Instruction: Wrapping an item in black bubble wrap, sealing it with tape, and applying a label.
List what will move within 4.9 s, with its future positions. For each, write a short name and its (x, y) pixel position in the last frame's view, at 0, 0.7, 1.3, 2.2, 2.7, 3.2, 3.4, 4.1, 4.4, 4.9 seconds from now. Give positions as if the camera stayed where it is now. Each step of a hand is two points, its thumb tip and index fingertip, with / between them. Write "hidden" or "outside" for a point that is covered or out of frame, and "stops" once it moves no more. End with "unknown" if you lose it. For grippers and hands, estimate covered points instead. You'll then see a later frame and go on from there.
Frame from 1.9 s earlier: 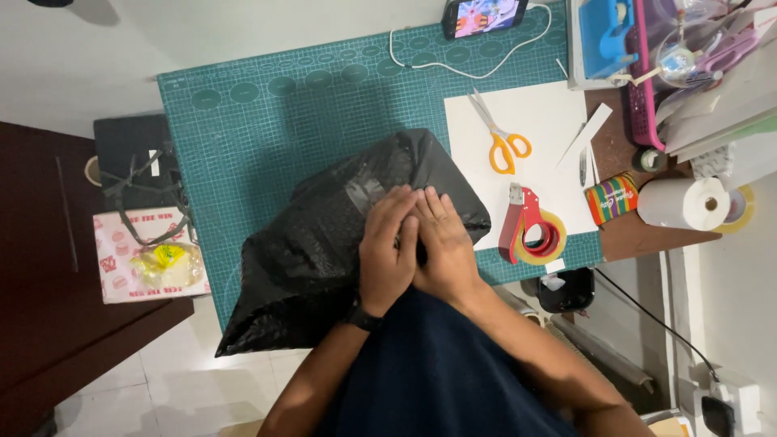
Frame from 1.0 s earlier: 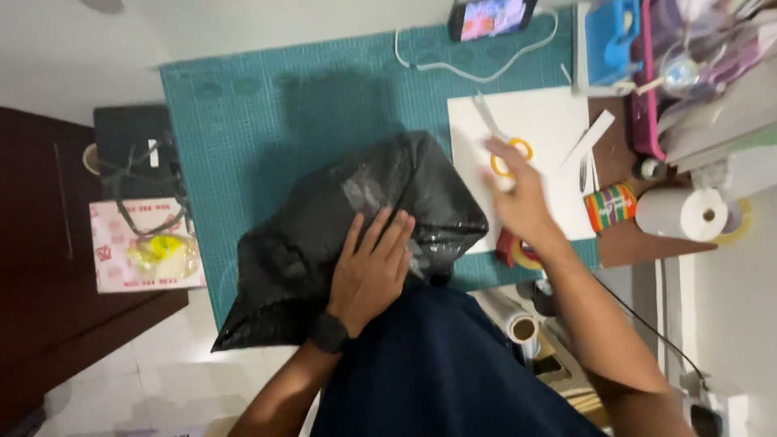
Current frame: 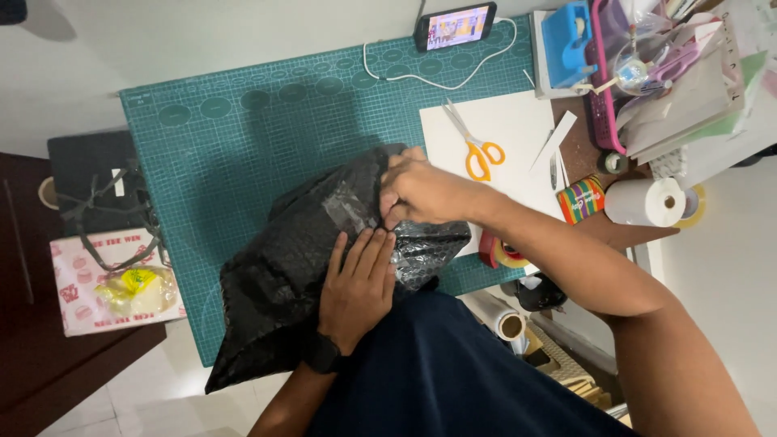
parcel wrapped in black bubble wrap: (334, 255) (332, 260) (332, 267) (334, 274) (339, 278) (344, 260) (351, 256) (346, 266) (358, 272) (361, 266)
red tape dispenser with clear tape roll: (503, 249) (511, 238) (388, 248) (263, 229) (314, 341) (431, 357) (460, 354) (530, 337) (547, 366) (557, 352)
left hand: (394, 263)/(395, 233) (403, 271)/(394, 236) (412, 314)/(389, 250) (409, 306)/(387, 247) (412, 304)/(388, 247) (408, 308)/(391, 249) (407, 304)/(393, 248) (426, 296)/(442, 278) (465, 312)/(457, 269) (433, 238)/(435, 244)
right hand: (384, 227)/(384, 218) (478, 248)/(505, 230) (441, 224)/(445, 146) (299, 116)/(325, 113) (351, 200)/(370, 194) (459, 349)/(457, 295) (478, 368)/(477, 316) (498, 339)/(495, 307) (521, 376)/(517, 339) (475, 343)/(480, 298)

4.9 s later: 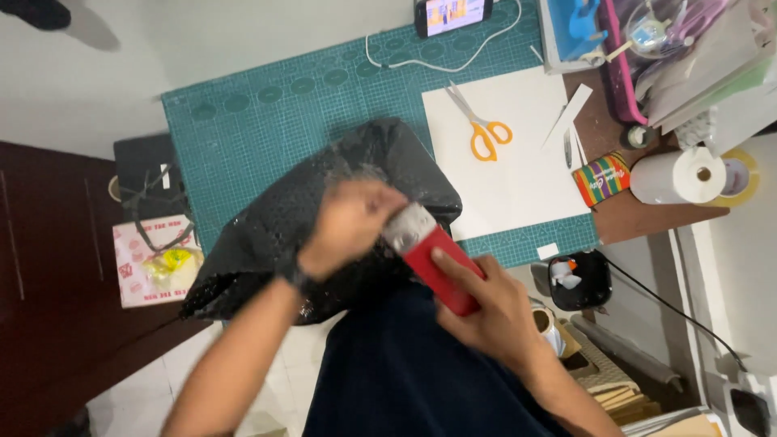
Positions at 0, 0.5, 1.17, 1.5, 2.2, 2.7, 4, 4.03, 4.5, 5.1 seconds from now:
parcel wrapped in black bubble wrap: (328, 225) (340, 230) (336, 239) (331, 230) (331, 230) (331, 230) (331, 230) (331, 230) (327, 225) (332, 238)
red tape dispenser with clear tape roll: (437, 259) (473, 287) (487, 305) (491, 284) (485, 298) (486, 265) (481, 263) (482, 261) (499, 234) (505, 221)
left hand: (397, 199)/(402, 206) (360, 120)/(362, 126) (417, 123)/(395, 131) (475, 235)/(461, 231) (459, 249)/(459, 245) (392, 118)/(403, 91) (456, 157)/(450, 143) (468, 179)/(460, 171) (452, 241)/(465, 206) (231, 214)/(266, 203)
right hand: (446, 306)/(443, 257) (476, 325)/(476, 273) (489, 336)/(485, 298) (457, 286)/(466, 270) (494, 331)/(489, 289) (484, 298)/(491, 250) (489, 283)/(473, 249) (489, 277)/(472, 246) (492, 254)/(500, 228) (420, 244)/(448, 218)

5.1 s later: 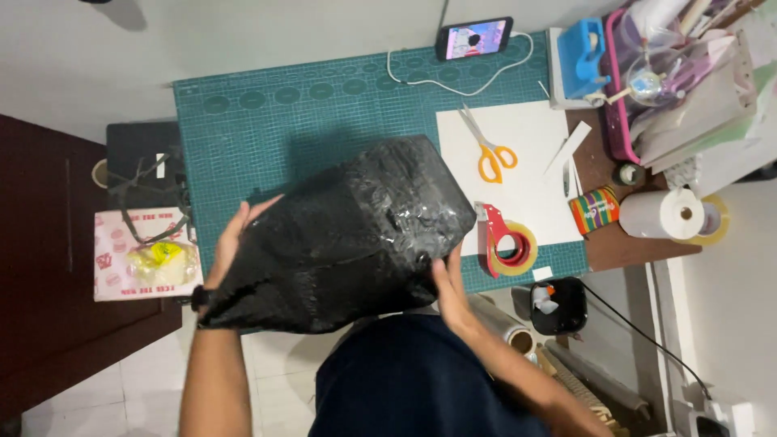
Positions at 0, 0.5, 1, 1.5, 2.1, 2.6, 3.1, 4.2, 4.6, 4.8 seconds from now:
parcel wrapped in black bubble wrap: (344, 239) (344, 209) (349, 203) (347, 201) (331, 182) (331, 169) (341, 187) (314, 225) stops
left hand: (248, 205)/(281, 198) (315, 357)/(283, 284) (393, 316)/(376, 268) (352, 289)/(351, 277) (326, 227)/(316, 224) (318, 200)/(306, 205) (328, 210)/(304, 126) (368, 260)/(354, 224) (369, 275)/(356, 230) (367, 278)/(354, 234)
right hand: (435, 251)/(459, 230) (415, 214)/(396, 188) (404, 335)/(394, 283) (398, 328)/(389, 274) (357, 221)/(364, 205) (353, 192)/(357, 185) (358, 199)/(384, 144) (292, 208)/(276, 163) (465, 190)/(476, 182) (476, 246)/(507, 225)

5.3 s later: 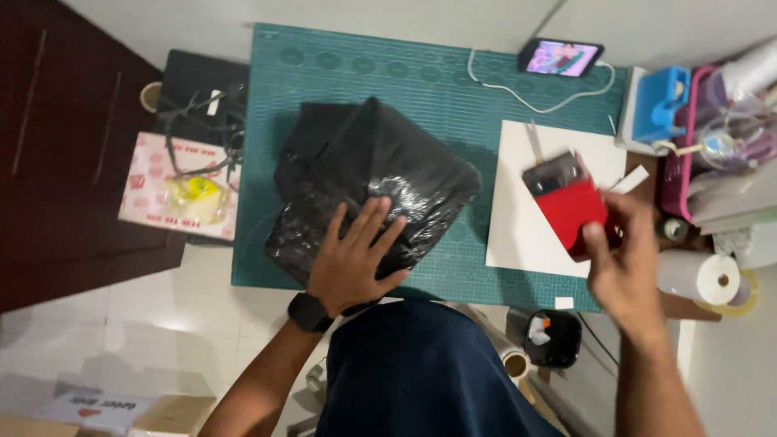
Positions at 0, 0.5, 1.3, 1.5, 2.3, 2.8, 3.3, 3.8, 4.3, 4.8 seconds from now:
parcel wrapped in black bubble wrap: (370, 200) (353, 217) (372, 202) (371, 201) (379, 194) (373, 203) (375, 198) (375, 198) (374, 205) (401, 183)
red tape dispenser with clear tape roll: (571, 209) (329, 178) (466, 276) (465, 278) (477, 281) (482, 253) (482, 284) (494, 255) (487, 261) (518, 252)
left hand: (412, 270)/(402, 217) (384, 251)/(382, 220) (384, 241)/(390, 217) (388, 241)/(392, 221) (461, 232)/(447, 173) (445, 236)/(455, 190) (446, 252)/(449, 247) (314, 112)/(322, 115) (329, 126)/(313, 102) (395, 144)/(372, 106)
right hand: (585, 223)/(599, 197) (280, 168)/(310, 169) (479, 322)/(463, 277) (481, 323)/(467, 279) (494, 322)/(478, 285) (487, 284)/(484, 269) (505, 320)/(491, 284) (507, 294)/(493, 255) (504, 296)/(486, 259) (528, 280)/(520, 251)

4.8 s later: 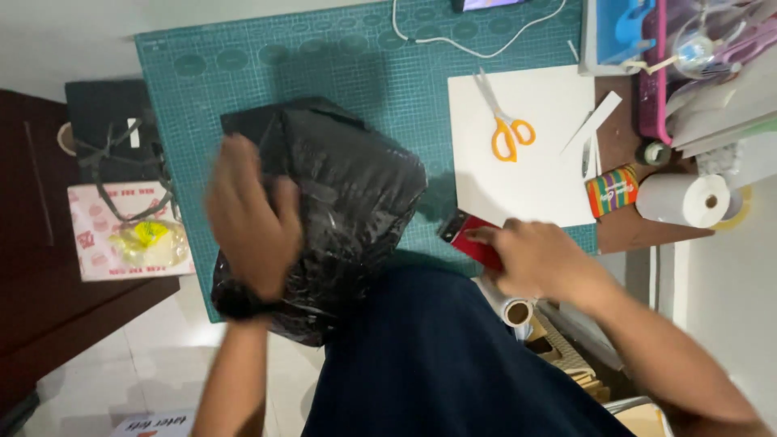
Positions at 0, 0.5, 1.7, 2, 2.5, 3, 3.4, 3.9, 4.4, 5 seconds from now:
red tape dispenser with clear tape roll: (477, 243) (436, 285) (482, 235) (480, 232) (457, 228) (437, 187) (466, 180) (466, 191) (481, 220) (502, 232)
left hand: (295, 186)/(255, 148) (377, 251)/(387, 250) (304, 128)/(273, 99) (331, 153)/(297, 106) (400, 184)/(405, 195) (362, 132)/(369, 142) (313, 78)/(316, 93) (254, 131)/(257, 121) (343, 127)/(331, 120) (470, 215)/(463, 191)
right hand: (487, 281)/(477, 245) (464, 318)/(432, 291) (459, 244)/(454, 232) (494, 273)/(496, 250) (481, 264)/(450, 237) (460, 235)/(434, 188) (492, 220)/(454, 170) (506, 223)/(457, 189) (505, 256)/(481, 220) (485, 216)/(467, 218)

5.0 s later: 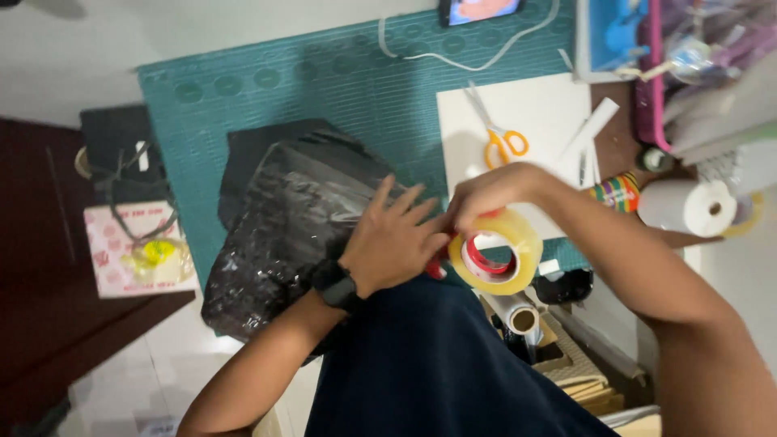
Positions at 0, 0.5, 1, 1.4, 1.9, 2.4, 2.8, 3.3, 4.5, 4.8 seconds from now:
parcel wrapped in black bubble wrap: (301, 240) (305, 253) (314, 258) (321, 235) (331, 240) (321, 229) (323, 226) (356, 266) (341, 290) (338, 284)
red tape dispenser with clear tape roll: (486, 251) (532, 209) (534, 239) stops
left hand: (448, 238)/(443, 213) (433, 270)/(398, 266) (251, 180)/(251, 189) (210, 287)/(223, 270) (134, 311)/(161, 245) (196, 241)/(219, 204) (252, 198)/(233, 136) (302, 250)/(324, 226) (397, 406)/(381, 371) (361, 326)/(346, 329)
right hand: (468, 235)/(452, 236) (513, 234)/(520, 208) (421, 210)/(381, 226) (445, 268)/(402, 242) (443, 244)/(434, 217) (458, 283)/(451, 264) (452, 143)/(432, 130) (516, 242)/(496, 210) (356, 267)/(345, 259) (353, 270)/(349, 262)

